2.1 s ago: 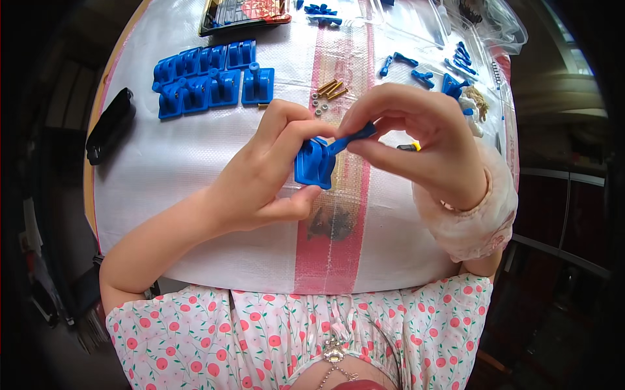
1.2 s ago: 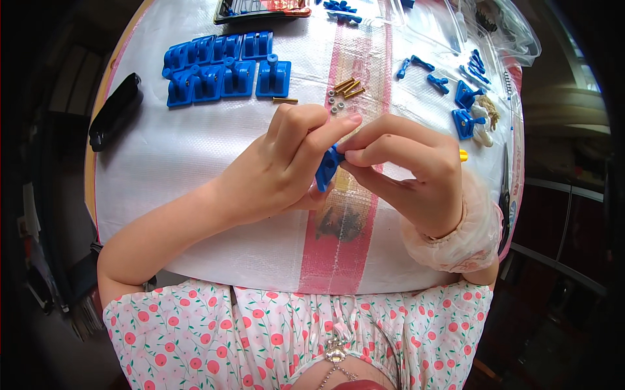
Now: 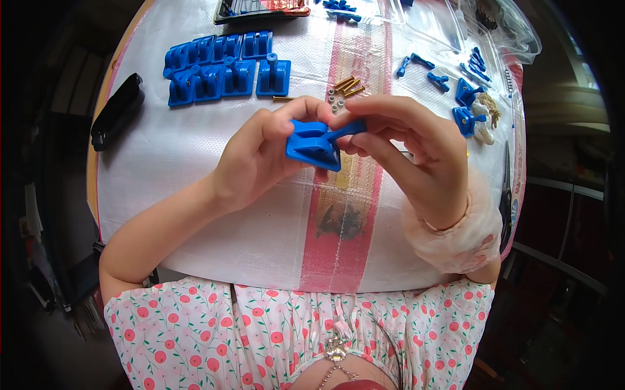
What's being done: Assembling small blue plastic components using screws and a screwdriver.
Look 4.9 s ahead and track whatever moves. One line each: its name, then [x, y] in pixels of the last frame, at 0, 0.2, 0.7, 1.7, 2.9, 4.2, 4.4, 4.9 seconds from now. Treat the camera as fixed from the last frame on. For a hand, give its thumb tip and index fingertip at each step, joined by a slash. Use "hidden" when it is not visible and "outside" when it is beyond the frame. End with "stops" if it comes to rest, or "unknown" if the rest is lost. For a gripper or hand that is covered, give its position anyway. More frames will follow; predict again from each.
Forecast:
blue plastic bracket base: [312, 146] [320, 173] [325, 158] [327, 169] [323, 166] [328, 168] [329, 169] [323, 168]
blue plastic lever: [347, 130] [345, 143] [341, 123] [344, 135] [336, 130] [332, 130] stops
brass screw: [355, 92] [355, 92] [359, 92] [389, 110] [344, 171] [341, 173] stops
left hand: [287, 108]/[335, 120] [322, 122]/[355, 154] [328, 110]/[339, 143] [332, 120]/[339, 155] [321, 125]/[346, 141] [313, 127]/[341, 143] stops
right hand: [354, 146]/[348, 107] [355, 143]/[342, 117] [384, 96]/[371, 83] [412, 115]/[408, 102] [361, 195]/[366, 182] [367, 201]/[368, 185] stops

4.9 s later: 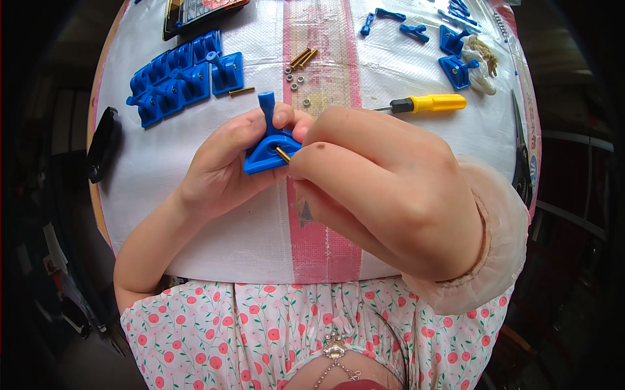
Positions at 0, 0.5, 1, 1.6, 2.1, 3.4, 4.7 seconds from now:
blue plastic bracket base: [270, 154] [269, 155] [275, 147] [272, 142] [268, 151] [250, 135] [256, 131]
blue plastic lever: [268, 110] [268, 112] [268, 109] [252, 113] [251, 122] [232, 97] [243, 94]
brass screw: [283, 155] [279, 152] [287, 148] [284, 139] hidden [269, 135] [263, 127]
left hand: [249, 111]/[284, 122] [253, 121]/[287, 124] [258, 114]/[289, 118] [244, 125]/[271, 114] [243, 139]/[269, 123] [205, 100]/[245, 103] [228, 105]/[262, 97]
right hand: [324, 186]/[312, 168] [315, 179]/[305, 163] [301, 156]/[297, 137] [305, 160]/[301, 146] [306, 160]/[289, 143] [315, 143]/[282, 123] [295, 145]/[271, 129]

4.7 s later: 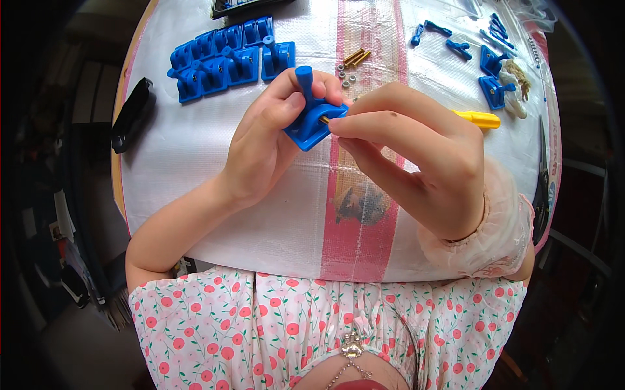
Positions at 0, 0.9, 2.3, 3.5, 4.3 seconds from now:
blue plastic bracket base: [314, 125] [321, 130] [352, 176] [338, 197] [344, 195]
blue plastic lever: [306, 85] [306, 153] hidden hidden hidden
small silver nut: [349, 101] hidden [359, 105] [381, 192] [377, 184]
left hand: [291, 93]/[323, 92] [334, 156]/[322, 114] [336, 193]/[352, 183] [331, 178]/[338, 185] [334, 182]/[342, 171]
right hand: [353, 144]/[338, 124] [359, 131]/[351, 110] [366, 107]/[367, 98] [381, 201]/[371, 185] [379, 191]/[370, 176]

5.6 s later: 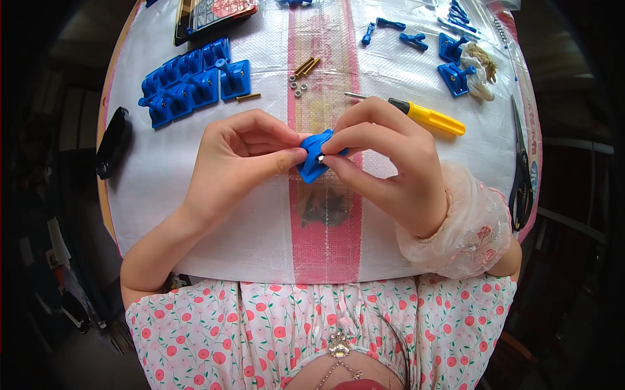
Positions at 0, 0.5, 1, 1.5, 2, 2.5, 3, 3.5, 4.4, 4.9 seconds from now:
blue plastic bracket base: [316, 157] [315, 153] [316, 155] [316, 157] [310, 154] [315, 164] [306, 153] stops
blue plastic lever: hidden hidden hidden hidden hidden [325, 176] [305, 175] stops
yellow-handled screwdriver: [414, 112] [414, 112] [414, 112] [414, 112] [414, 112] [406, 108] [412, 134] [393, 160] [391, 150] [392, 145]
left hand: [297, 155]/[297, 139] [300, 148]/[302, 139] [299, 150]/[306, 140] [302, 155]/[297, 146] [310, 177]/[300, 140] [290, 171]/[319, 159] [278, 166]/[298, 161] [282, 167]/[298, 158] [275, 168]/[285, 157] [274, 168]/[285, 157]
right hand: [338, 159]/[331, 144] [340, 152]/[320, 138] [336, 158]/[331, 148] [340, 155]/[330, 141] [330, 169]/[325, 157] [398, 120]/[399, 103] [415, 148]/[417, 129] [399, 169]/[401, 151] [393, 161]/[394, 141] [400, 157]/[406, 139]

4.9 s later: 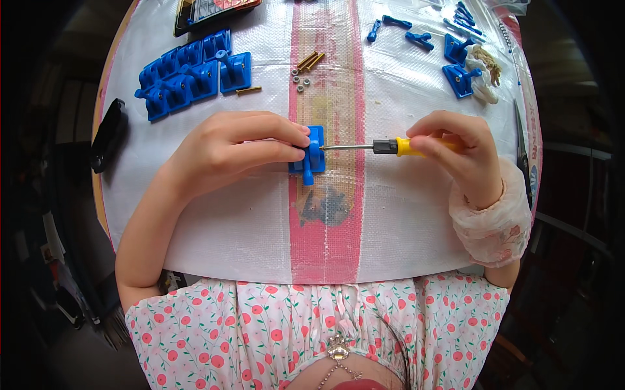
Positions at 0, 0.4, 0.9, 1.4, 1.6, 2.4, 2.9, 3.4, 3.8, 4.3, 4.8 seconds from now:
left hand: [278, 165]/[290, 155] [282, 153]/[299, 142] [282, 153]/[302, 139] [284, 153]/[304, 139] [284, 151]/[301, 142] [285, 152]/[304, 142] [281, 157]/[302, 144] [278, 159]/[316, 130] [279, 159]/[319, 126] [282, 165]/[310, 141] [282, 164]/[308, 141]
right hand: [410, 158]/[417, 141] [416, 156]/[423, 139] [410, 155]/[419, 134] [412, 164]/[415, 143] [411, 160]/[413, 138] [418, 157]/[425, 134] [418, 146]/[421, 125] [418, 151]/[422, 129] [418, 149]/[422, 132] [419, 153]/[431, 128] [414, 166]/[419, 138]

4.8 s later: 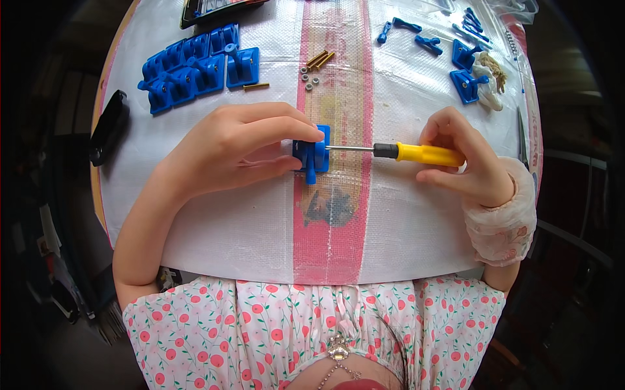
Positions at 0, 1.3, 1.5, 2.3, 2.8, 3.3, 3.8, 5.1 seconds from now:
right hand: [417, 170]/[423, 142] [426, 156]/[434, 136] [423, 159]/[435, 136] [418, 178]/[424, 148] [428, 148]/[429, 136] [420, 156]/[432, 139] [424, 168]/[438, 140] [425, 157]/[425, 140]

